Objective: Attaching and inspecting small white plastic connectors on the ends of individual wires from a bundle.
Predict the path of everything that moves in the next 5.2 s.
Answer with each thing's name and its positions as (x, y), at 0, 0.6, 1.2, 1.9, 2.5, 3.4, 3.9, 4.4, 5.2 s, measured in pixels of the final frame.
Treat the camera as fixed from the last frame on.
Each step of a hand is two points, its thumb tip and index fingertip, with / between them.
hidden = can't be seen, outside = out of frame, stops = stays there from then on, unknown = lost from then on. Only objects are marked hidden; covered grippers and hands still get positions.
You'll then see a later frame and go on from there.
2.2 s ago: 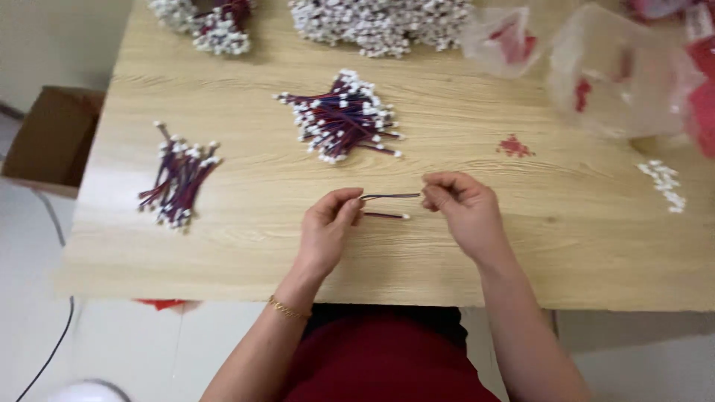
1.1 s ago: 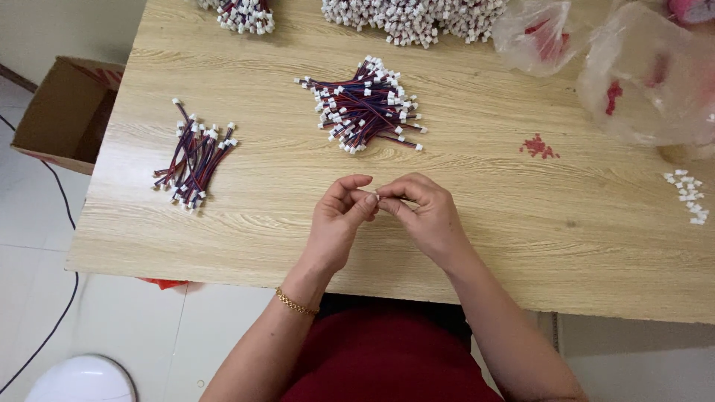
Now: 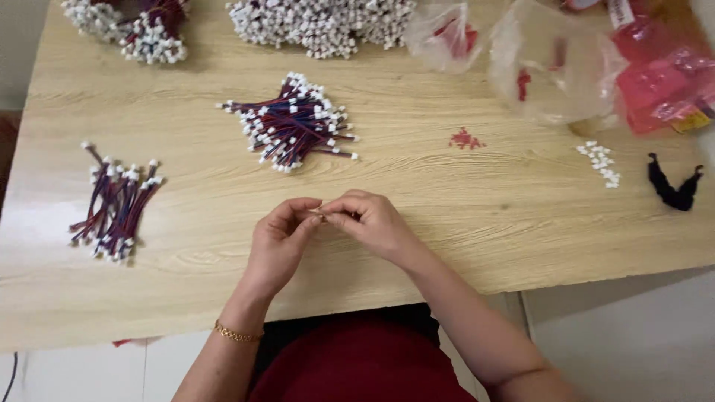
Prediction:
red-blue wire with white connectors: hidden hidden (274, 107) (321, 174) (317, 190) (324, 198) (325, 198) (316, 206) (327, 210)
left hand: (318, 220)/(318, 203) (273, 192)/(271, 181) (268, 116)/(267, 107) (305, 183)/(302, 171) (301, 197)/(296, 182) (308, 200)/(302, 182) (311, 202)/(304, 183) (302, 195)/(302, 186) (255, 119)/(255, 107)
right hand: (327, 218)/(321, 210) (453, 142)/(456, 143) (442, 172)/(448, 167) (330, 182)/(331, 171) (310, 197)/(306, 189) (311, 206)/(310, 198) (325, 205)/(318, 193) (320, 212)/(309, 205) (466, 168)/(461, 163)

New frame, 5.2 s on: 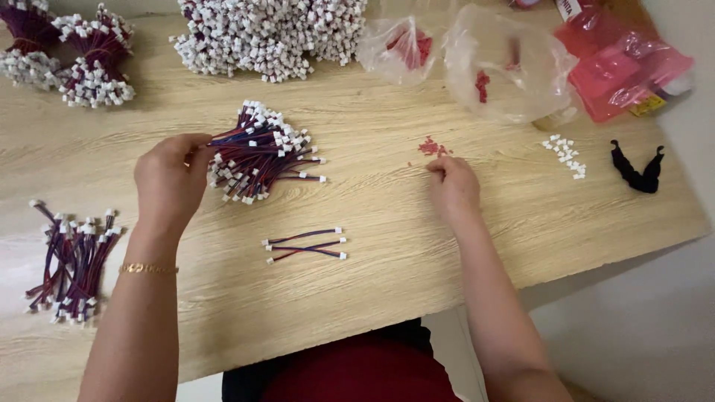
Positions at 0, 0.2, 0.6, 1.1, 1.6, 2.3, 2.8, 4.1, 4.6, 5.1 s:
red-blue wire with white connectors: (229, 138) (246, 166) (293, 207) (306, 206) (318, 208) (288, 235) (288, 240) (308, 237) stops
red-blue wire with white connectors: hidden hidden hidden hidden hidden hidden hidden (208, 141) (243, 180) (296, 201)
left hand: (210, 151)/(208, 140) (223, 182)/(214, 166) (258, 234)/(256, 220) (264, 228)/(265, 219) (267, 233)/(257, 217) (277, 241)/(267, 220) (278, 250)/(267, 222) (174, 161)/(176, 149) (218, 217)/(217, 208) (270, 231)/(270, 219)
right hand: (435, 173)/(430, 168) (424, 172)/(423, 163) (405, 163)/(410, 165) (296, 227)/(290, 223) (276, 237)/(270, 232) (273, 249)/(276, 242) (283, 255)/(278, 246) (437, 166)/(428, 159) (408, 178)/(412, 173) (326, 229)/(329, 216)

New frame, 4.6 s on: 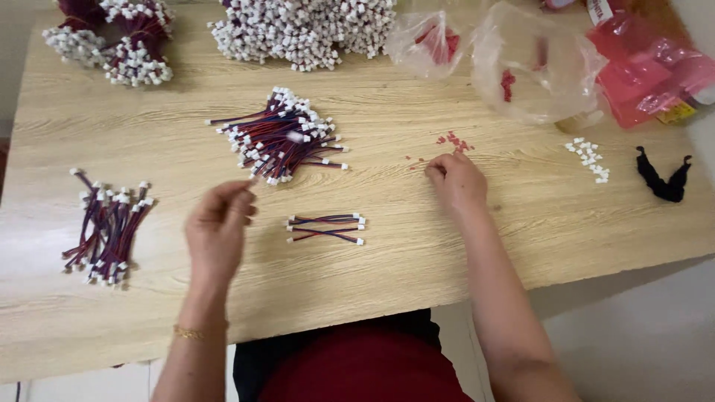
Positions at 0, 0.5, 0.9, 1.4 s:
red-blue wire with white connectors: (271, 160) (319, 185) (334, 184) (326, 219)
left hand: (246, 194)/(246, 185) (293, 212)/(293, 200) (302, 217)/(292, 198) (310, 223)/(301, 202)
right hand: (428, 172)/(432, 168) (348, 211)/(352, 199) (309, 220)/(305, 213) (309, 230)/(308, 222)

